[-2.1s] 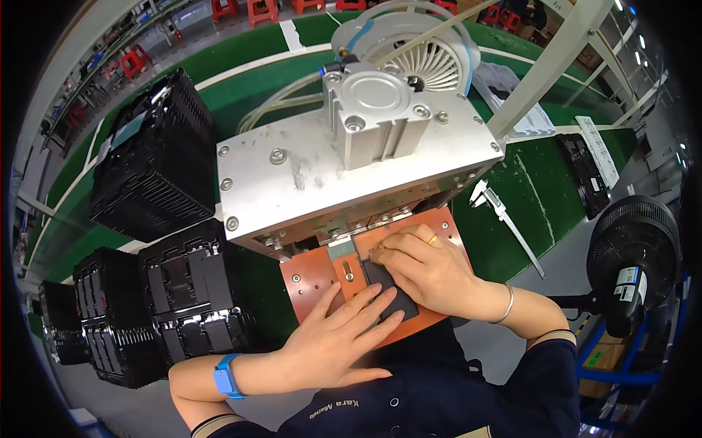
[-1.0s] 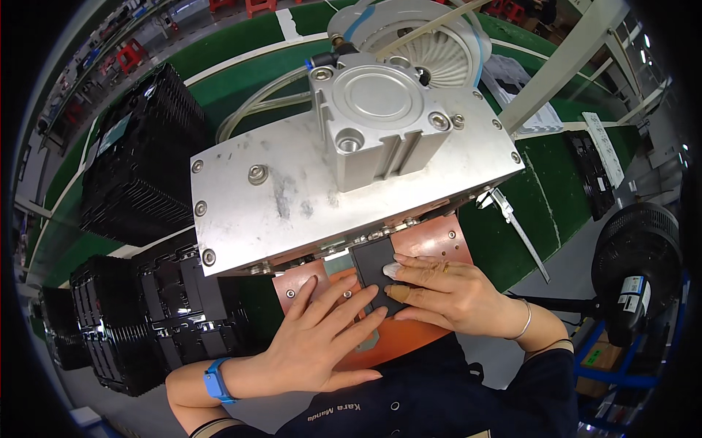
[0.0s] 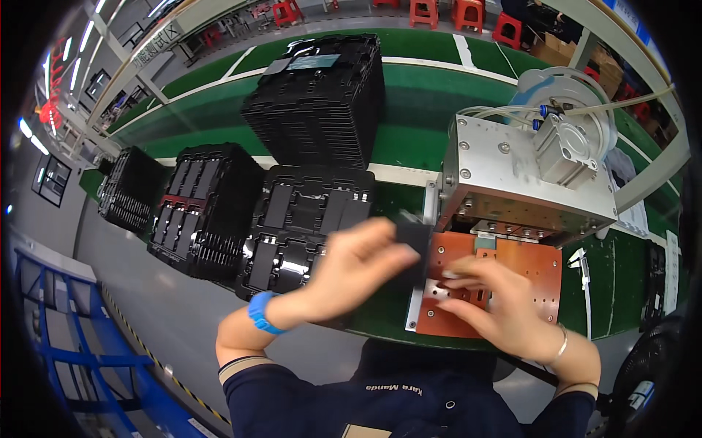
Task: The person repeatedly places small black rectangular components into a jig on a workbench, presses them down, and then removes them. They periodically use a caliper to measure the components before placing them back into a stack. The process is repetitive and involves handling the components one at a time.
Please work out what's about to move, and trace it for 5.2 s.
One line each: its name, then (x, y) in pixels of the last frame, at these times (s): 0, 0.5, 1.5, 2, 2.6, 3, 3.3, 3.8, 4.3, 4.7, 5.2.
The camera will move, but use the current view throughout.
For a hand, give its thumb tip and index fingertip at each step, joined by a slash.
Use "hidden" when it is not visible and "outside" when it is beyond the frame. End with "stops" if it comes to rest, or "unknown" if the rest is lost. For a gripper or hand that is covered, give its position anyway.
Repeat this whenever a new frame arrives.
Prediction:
black rectangular battery cell: (411, 252) (308, 207) (302, 210) stops
black rectangular battery cell: (353, 216) (349, 213) (500, 297) (499, 296) (498, 270) (504, 261) (506, 273) (284, 265) (288, 272) stops
black rectangular battery cell: (320, 274) (320, 274) (320, 274) (320, 274) (320, 274) (320, 274) (320, 274) (320, 274) (321, 280) (444, 323) (500, 289)
black rectangular battery cell: (262, 265) (262, 265) (262, 265) (262, 265) (262, 265) (262, 265) (263, 264) (265, 262) (266, 261) (264, 251) (355, 220)
left hand: (401, 255)/(397, 249) (305, 209)/(300, 186) (457, 362)/(488, 319) (453, 360)/(482, 323) (454, 345)/(478, 301) (459, 332)/(480, 298) (475, 300)/(478, 273) (282, 265)/(269, 245) (273, 265)/(252, 266) (260, 260)/(250, 263) (352, 228)/(332, 215)
right hand: (445, 306)/(453, 272) (357, 232)/(354, 223) (505, 280)/(501, 264) (505, 292)/(508, 268) (496, 313)/(503, 287) (503, 320)/(496, 294) (518, 282)/(531, 265) (369, 278)/(358, 268) (323, 275)/(323, 267) (470, 314)/(448, 316) (517, 287)/(512, 273)

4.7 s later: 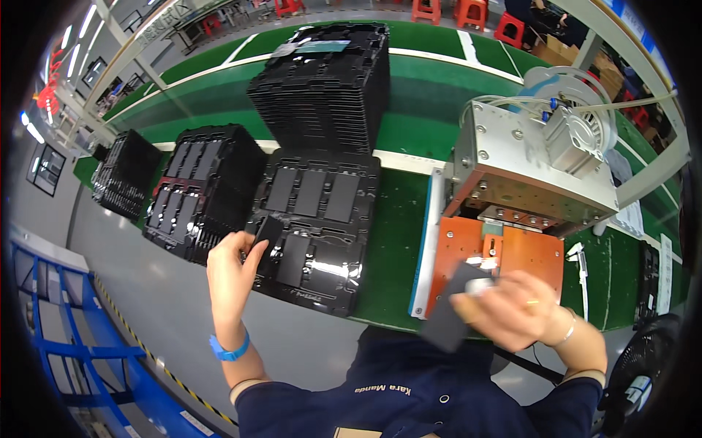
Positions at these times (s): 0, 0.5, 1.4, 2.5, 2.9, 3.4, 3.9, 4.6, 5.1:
black rectangular battery cell: (455, 307) (505, 277) (502, 280) (512, 256) (510, 269) (250, 235) (262, 252) stops
black rectangular battery cell: (267, 234) (366, 203) (359, 210) (359, 210) (359, 210) (352, 220) (364, 236) (491, 290) (489, 298)
left hand: (263, 244)/(252, 247) (359, 212)/(340, 198) (462, 349)/(487, 309) (467, 328)/(486, 301) (487, 274)/(489, 254) (246, 228)/(237, 209) (263, 255)/(267, 243) (463, 335)/(493, 305) (467, 339)/(494, 306)
right hand: (478, 299)/(459, 300) (520, 277)/(517, 262) (510, 276)/(517, 252) (532, 284)/(529, 253) (515, 282)/(529, 265) (379, 218)/(361, 204) (391, 233)/(377, 217) (510, 274)/(509, 260) (505, 273)/(504, 255)

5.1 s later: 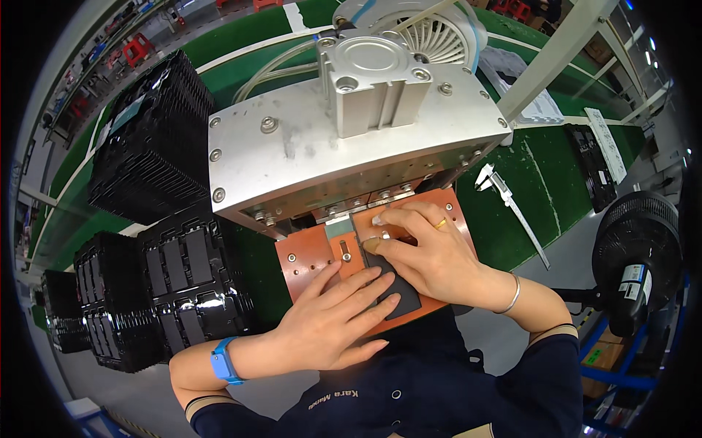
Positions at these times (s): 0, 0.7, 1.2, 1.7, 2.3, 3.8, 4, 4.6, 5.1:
black rectangular battery cell: (170, 331) (170, 331) (170, 331) (170, 331) (173, 331) (290, 297) (265, 302) (280, 298) (303, 308)
black rectangular battery cell: (392, 285) (378, 248) (381, 244) (388, 291) (218, 328) stops
silver digital caliper: (509, 201) (509, 201) (509, 201) (509, 201) (509, 201) (509, 201) (509, 201) (523, 205) (437, 254)
left hand: (380, 344)/(392, 300) (361, 334)/(375, 305) (364, 327)/(376, 301) (347, 323)/(349, 306) (190, 332)/(175, 328) (321, 314)/(281, 259) (285, 297)/(262, 276) (297, 288)/(289, 282) (321, 296)/(315, 282)
right hand: (392, 256)/(377, 242) (401, 285)/(395, 258) (419, 267)/(404, 235) (402, 321)/(413, 300) outside (337, 296)/(324, 259) (431, 233)/(438, 200) (523, 214)/(530, 194) (441, 277)/(457, 245)

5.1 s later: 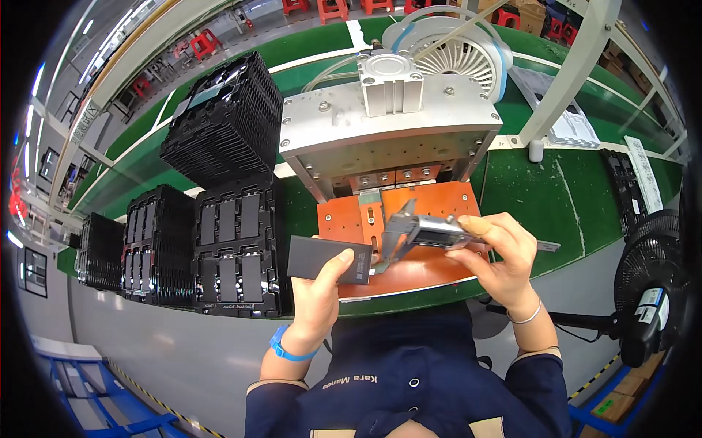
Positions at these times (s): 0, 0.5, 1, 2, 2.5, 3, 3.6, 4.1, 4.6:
black rectangular battery cell: (227, 220) (227, 220) (227, 220) (227, 220) (227, 220) (227, 220) (215, 212) (128, 227) (128, 227)
black rectangular battery cell: (228, 279) (228, 279) (228, 279) (228, 279) (228, 279) (228, 279) (212, 275) (124, 273) (124, 273)
black rectangular battery cell: (329, 261) (330, 261) (331, 260) (319, 257) (215, 284) (215, 280) (186, 273) (112, 274) (112, 274)
black rectangular battery cell: (251, 278) (251, 278) (251, 278) (251, 278) (251, 278) (251, 278) (243, 277) (140, 271) (140, 271)
black plastic tray: (234, 249) (234, 249) (234, 249) (234, 249) (234, 249) (238, 251) (222, 243) (138, 245) (143, 244)
silver digital caliper: (450, 234) (440, 234) (443, 234) (436, 236) (547, 219) (532, 218) stops
left hand: (346, 252)/(344, 241) (350, 252)/(344, 246) (349, 253)/(345, 247) (326, 247)/(319, 246) (224, 292)/(215, 272) (206, 282)/(195, 278) (174, 273)/(168, 260) (114, 273)/(114, 266) (121, 234)/(120, 235)
right hand: (450, 253)/(462, 221) (435, 254)/(446, 220) (439, 256)/(451, 221) (447, 253)/(461, 219) (541, 219)/(550, 204) (531, 218)/(540, 204) (533, 217)/(538, 206) (533, 216)/(539, 206) (448, 232)/(451, 220)

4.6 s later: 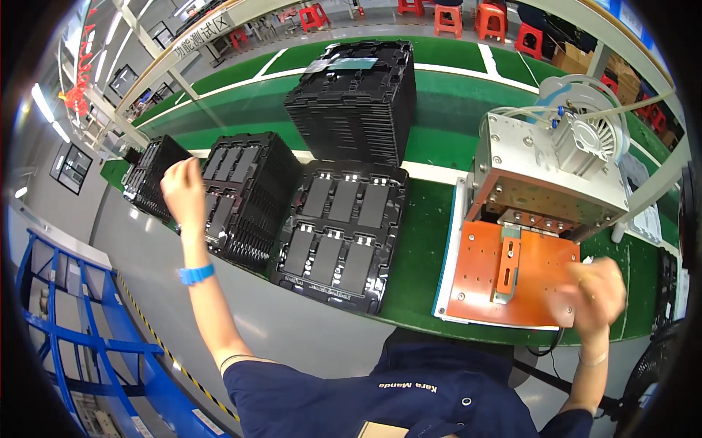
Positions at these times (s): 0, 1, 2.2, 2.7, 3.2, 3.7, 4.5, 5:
black rectangular battery cell: (373, 205) (375, 198) (514, 295) (512, 295) (510, 280) (511, 274) (513, 279) (312, 191)
black rectangular battery cell: (316, 197) (319, 185) (381, 231) (381, 231) (381, 231) (381, 231) (381, 231) (374, 235)
left hand: (201, 166)/(198, 166) (318, 183)/(313, 191) (481, 358)/(517, 311) (480, 360)/(511, 308) (477, 357)/(507, 306) (478, 361)/(502, 316) (502, 276)/(495, 268) (308, 181)/(302, 171)
right hand: (562, 282)/(571, 273) (374, 201)/(381, 198) (527, 273)/(527, 256) (530, 283)/(534, 265) (514, 314)/(521, 290) (519, 302)/(524, 278) (523, 287)/(538, 275) (388, 241)/(380, 234)

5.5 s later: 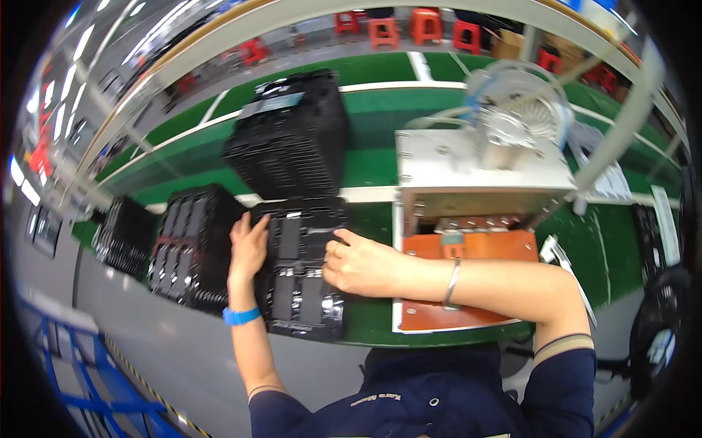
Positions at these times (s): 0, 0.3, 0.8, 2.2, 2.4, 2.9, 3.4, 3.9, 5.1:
black rectangular battery cell: (415, 274) (481, 271) (471, 287) (467, 269) (467, 269) (477, 268) (314, 230) (320, 237) hidden
black rectangular battery cell: (311, 299) (311, 299) (311, 299) (311, 299) (311, 299) (311, 299) (311, 299) (309, 305) (477, 283)
left hand: (260, 236)/(261, 218) (255, 225)/(254, 199) (447, 348)/(467, 302) (447, 351)/(465, 299) (447, 347)/(465, 299) (445, 294)/(446, 271) (313, 232)/(314, 228) (297, 236)/(278, 224) (356, 228)/(344, 230)
right hand: (342, 278)/(339, 270) (491, 284)/(481, 272) (477, 270)/(472, 258) (476, 302)/(479, 276) (476, 304)/(473, 280) (487, 271)/(500, 258) (462, 309)/(466, 291) (323, 302)/(320, 292) (499, 295)/(485, 282)

